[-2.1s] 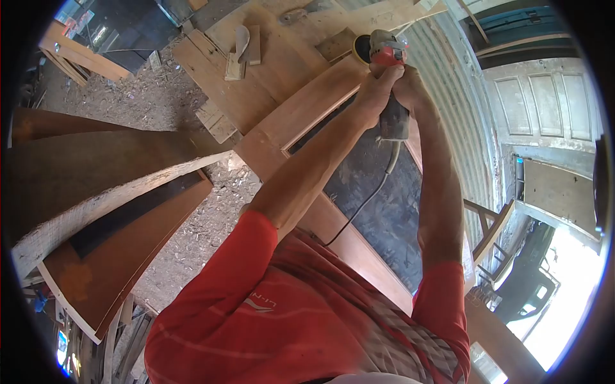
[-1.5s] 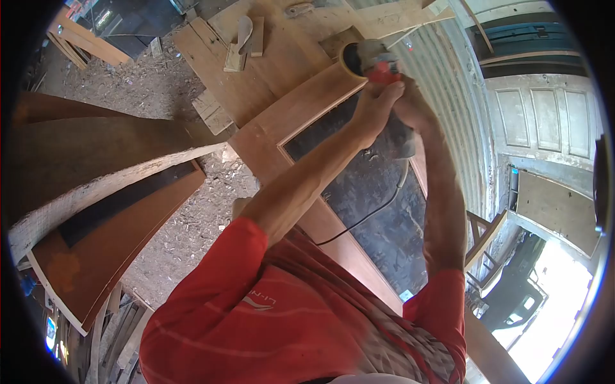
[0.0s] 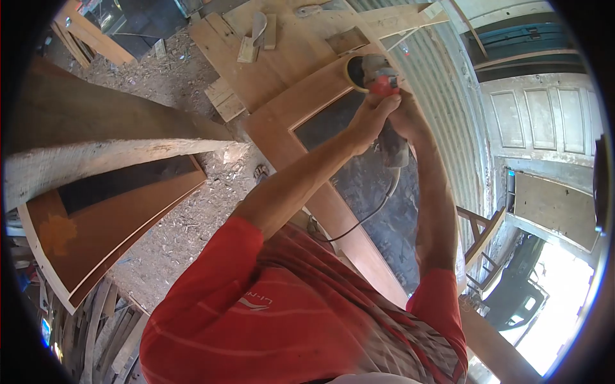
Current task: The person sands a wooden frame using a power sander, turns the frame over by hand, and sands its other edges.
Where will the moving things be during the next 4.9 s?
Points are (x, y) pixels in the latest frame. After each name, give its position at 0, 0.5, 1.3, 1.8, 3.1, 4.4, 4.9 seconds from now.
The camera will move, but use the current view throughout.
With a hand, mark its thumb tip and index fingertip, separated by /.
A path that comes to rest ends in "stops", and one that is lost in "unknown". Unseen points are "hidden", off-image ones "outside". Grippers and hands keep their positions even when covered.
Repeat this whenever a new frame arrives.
red and grey power sander: (386, 99) (403, 84) (311, 151) (379, 79) (320, 133) (432, 163) (454, 238)
left hand: (397, 98)/(404, 95) (414, 82)/(414, 76) (317, 154)/(329, 143) (386, 75)/(391, 74) (322, 137)/(334, 146) (444, 160)/(440, 168) (463, 243)/(458, 244)
right hand: (376, 96)/(378, 92) (394, 83)/(396, 82) (298, 160)/(321, 138) (370, 75)/(371, 77) (302, 138)/(321, 120) (427, 156)/(421, 164) (456, 234)/(448, 234)

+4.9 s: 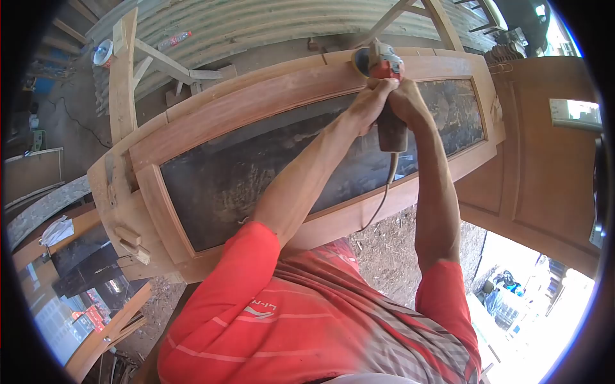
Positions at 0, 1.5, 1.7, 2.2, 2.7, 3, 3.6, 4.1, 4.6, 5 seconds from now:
red and grey power sander: (387, 85) (408, 83) (408, 88) (350, 111) (345, 123) (260, 153) (389, 89) (197, 145) (235, 148) (346, 112)
left hand: (396, 82)/(399, 83) (419, 80)/(420, 80) (421, 85)/(420, 88) (356, 108)/(365, 99) (348, 118)/(357, 107) (246, 147)/(270, 131) (402, 82)/(404, 86) (173, 145)/(198, 127) (218, 144)/(241, 126) (354, 108)/(366, 101)
right hand: (382, 81)/(381, 85) (404, 80)/(402, 83) (406, 83)/(404, 85) (337, 112)/(343, 110) (338, 117)/(343, 118) (242, 159)/(267, 151) (389, 84)/(389, 90) (198, 150)/(207, 141) (231, 150)/(236, 141) (341, 108)/(346, 109)

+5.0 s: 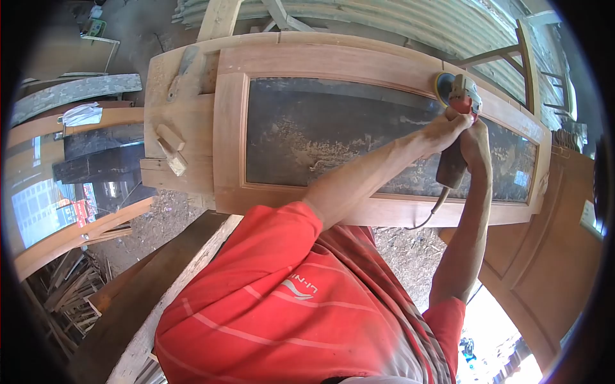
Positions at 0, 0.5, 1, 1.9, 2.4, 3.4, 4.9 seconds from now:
red and grey power sander: (458, 119) (268, 80) (337, 76) (438, 109) (249, 82) (535, 143) (518, 148)
left hand: (472, 119)/(476, 119) (252, 72)/(278, 67) (328, 57)/(355, 64) (449, 107)/(454, 104) (229, 74)/(255, 65) (405, 45)/(384, 41) (388, 35)/(377, 42)
right hand: (457, 114)/(455, 117) (261, 85)/(269, 85) (330, 69)/(339, 70) (433, 103)/(431, 106) (240, 88)/(246, 82) (536, 133)/(531, 134) (515, 143)/(511, 143)

